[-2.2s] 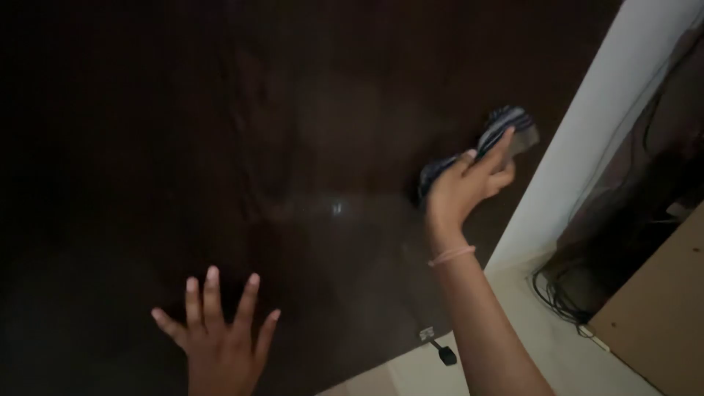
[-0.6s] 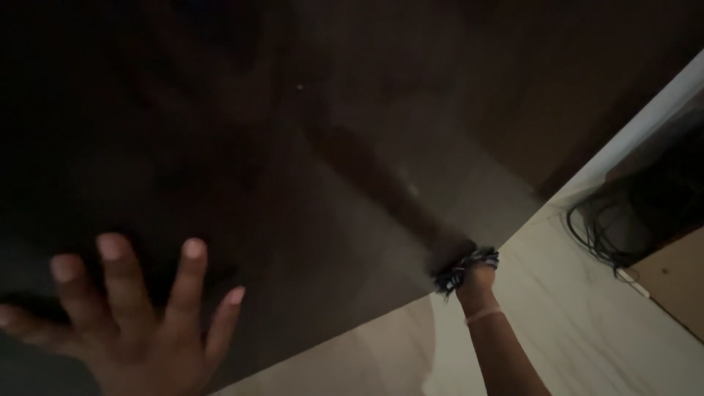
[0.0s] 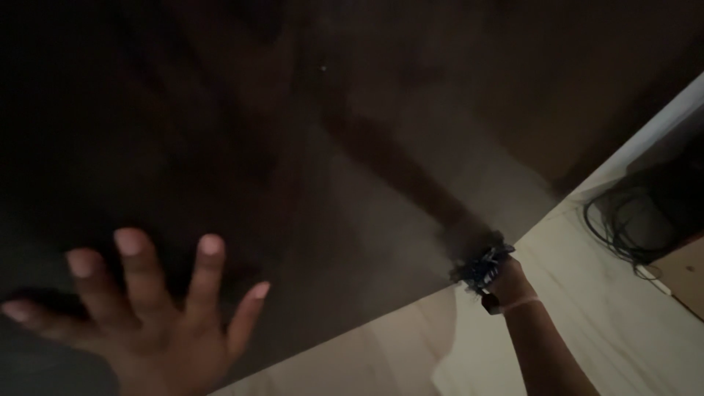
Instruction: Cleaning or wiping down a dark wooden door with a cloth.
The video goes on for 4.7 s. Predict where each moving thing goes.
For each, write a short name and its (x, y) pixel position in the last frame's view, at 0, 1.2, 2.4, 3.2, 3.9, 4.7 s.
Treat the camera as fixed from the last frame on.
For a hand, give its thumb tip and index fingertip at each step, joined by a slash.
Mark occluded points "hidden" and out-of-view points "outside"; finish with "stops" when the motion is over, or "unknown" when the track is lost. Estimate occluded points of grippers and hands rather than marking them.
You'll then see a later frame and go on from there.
dark blue striped cloth: (484, 266) (525, 318) (489, 329) (483, 330) (486, 326) (491, 300)
metal door stopper with black rubber tip: (488, 300) (488, 300) (462, 292) (455, 296) (463, 294) (464, 278)
left hand: (255, 300)/(206, 231) (460, 336)/(453, 311) (471, 306)/(474, 301) (462, 311)/(470, 303) (467, 301)/(474, 302) (471, 277)/(473, 282)
right hand: (493, 249)/(475, 239) (524, 303)/(519, 276) (485, 301)/(486, 294) (480, 294)/(480, 287) (490, 289)/(493, 285) (477, 287)/(497, 273)

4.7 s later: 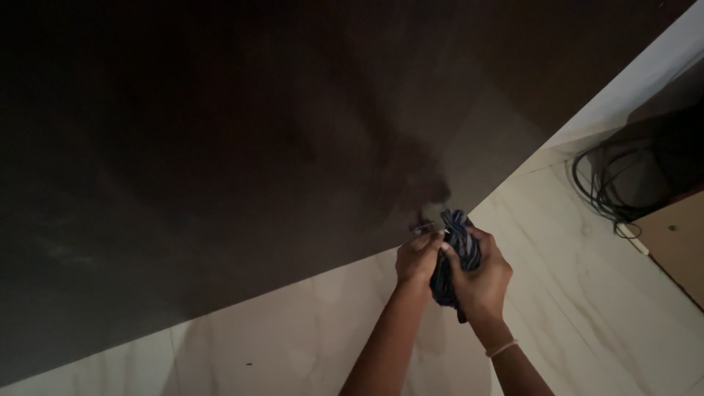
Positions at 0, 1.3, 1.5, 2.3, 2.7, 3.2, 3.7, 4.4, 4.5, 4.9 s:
left hand: (441, 232)/(443, 236) (442, 240)/(438, 232) (438, 239)/(438, 228) (440, 230)/(438, 229) (437, 234)/(437, 228) (434, 237)/(435, 229) (433, 236)/(434, 229) (438, 238)/(435, 234) (437, 241)/(435, 234) (440, 238)/(427, 231)
right hand: (443, 244)/(467, 231) (437, 247)/(456, 239) (439, 248)/(458, 235) (456, 234)/(453, 230) (459, 232)/(450, 231) (455, 228)/(451, 231) (447, 235)/(453, 242) (443, 234)/(451, 234) (442, 237)/(454, 234) (471, 227)/(464, 230)

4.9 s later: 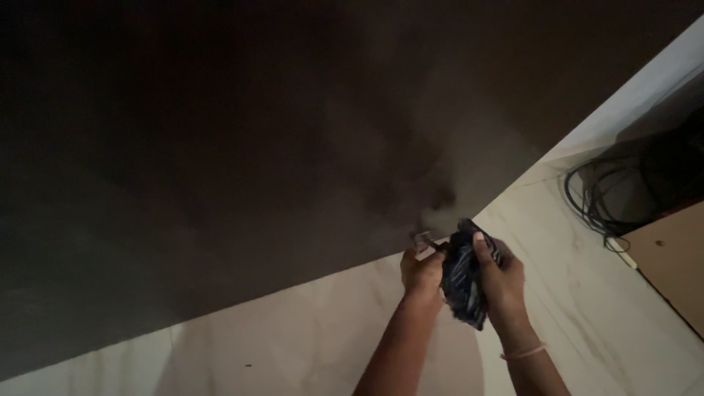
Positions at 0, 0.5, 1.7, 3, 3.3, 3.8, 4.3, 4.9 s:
dark blue striped cloth: (465, 277) (453, 285) (451, 282) (453, 297) (443, 288) (448, 299) (442, 296) (440, 298)
metal door stopper with black rubber tip: (433, 245) (427, 240) (424, 239) (423, 249) (421, 249) (421, 251) stops
left hand: (442, 248)/(428, 240) (444, 261)/(446, 257) (435, 260)/(431, 250) (430, 264)/(421, 253) (428, 263)/(421, 255) (427, 267)/(420, 257) stops
right hand: (478, 237)/(469, 241) (444, 245)/(449, 242) (449, 257)/(435, 241) (451, 268)/(442, 251) (450, 266)/(439, 251) (450, 271)/(436, 256) (448, 274)/(429, 253) (449, 279)/(430, 260)

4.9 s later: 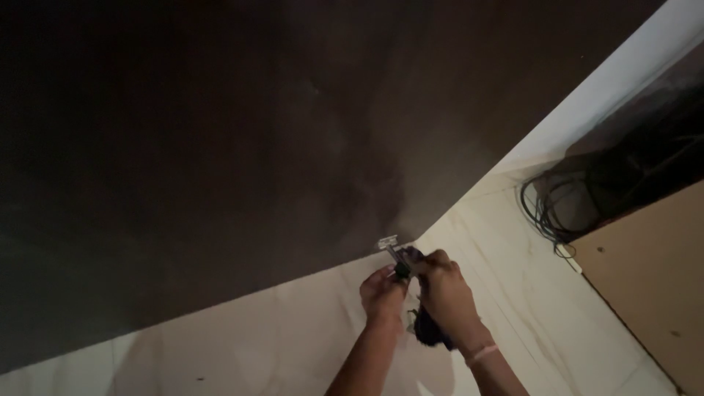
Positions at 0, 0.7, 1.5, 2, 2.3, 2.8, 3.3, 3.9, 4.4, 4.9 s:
dark blue striped cloth: (422, 306) (454, 316) (445, 322) (438, 312) (428, 301) (431, 303) (432, 305) (434, 318) (445, 299) (413, 288)
metal door stopper with black rubber tip: (398, 263) (405, 257) (409, 262) (407, 261) (407, 259) (407, 260) (404, 260) (415, 253) (424, 249) (429, 255)
left hand: (405, 276)/(397, 268) (406, 262)/(398, 259) (415, 269)/(408, 263) (413, 271)/(408, 261) (412, 268)/(408, 261) (411, 272)/(406, 263) (408, 268)/(404, 262) (413, 270)/(405, 248) (403, 263)/(414, 237) (428, 240)/(423, 245)
right hand: (431, 287)/(413, 269) (457, 282)/(450, 260) (444, 289)/(437, 272) (442, 286)/(437, 267) (434, 292)/(415, 261) (439, 296)/(419, 263) (439, 300)/(419, 267) (432, 287)/(424, 271) (458, 277)/(435, 273) (427, 264)/(411, 255)

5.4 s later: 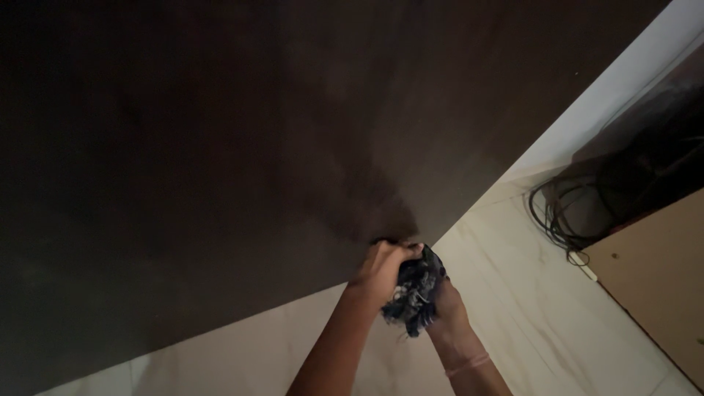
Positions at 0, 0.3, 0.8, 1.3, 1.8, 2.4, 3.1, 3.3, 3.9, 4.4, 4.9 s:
dark blue striped cloth: (416, 290) (416, 287) (454, 291) (460, 289) (449, 284) (406, 280) (421, 288) (400, 294) (390, 294) (413, 305) (406, 303)
metal door stopper with black rubber tip: (416, 251) (417, 252) (418, 255) (414, 269) (412, 274) (412, 274) (412, 274) hidden hidden hidden hidden
left hand: (421, 244)/(411, 246) (423, 246)/(409, 245) (407, 264)/(416, 245) (418, 273)/(416, 269) (383, 285)/(386, 285) (389, 293)/(385, 268) (330, 258)/(382, 233) (329, 264)/(383, 237) (331, 259)/(378, 235) (337, 255)/(380, 237) (339, 259)/(380, 237)
right hand: (436, 261)/(417, 251) (431, 262)/(414, 251) (480, 269)/(461, 253) (472, 261)/(458, 248) (460, 257)/(442, 253) (417, 272)/(432, 257) (426, 278)/(439, 253) (404, 288)/(410, 261) (399, 303)/(390, 273) (425, 307)/(412, 276) (409, 294)/(408, 273)

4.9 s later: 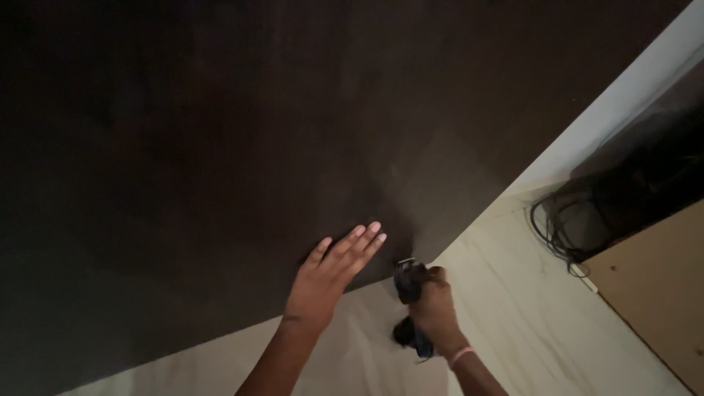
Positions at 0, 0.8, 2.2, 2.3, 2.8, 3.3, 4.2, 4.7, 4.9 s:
dark blue striped cloth: (410, 305) (413, 296) (403, 293) (389, 298) (386, 300) (396, 300) (427, 252) (437, 242) (424, 252)
right hand: (413, 296)/(411, 275) (420, 290)/(419, 258) (419, 273)/(421, 255) (402, 277)/(409, 256) (400, 281)/(408, 255) (404, 292)/(403, 270) (429, 257)/(449, 238) (444, 246)/(475, 224) (435, 245)/(445, 236)

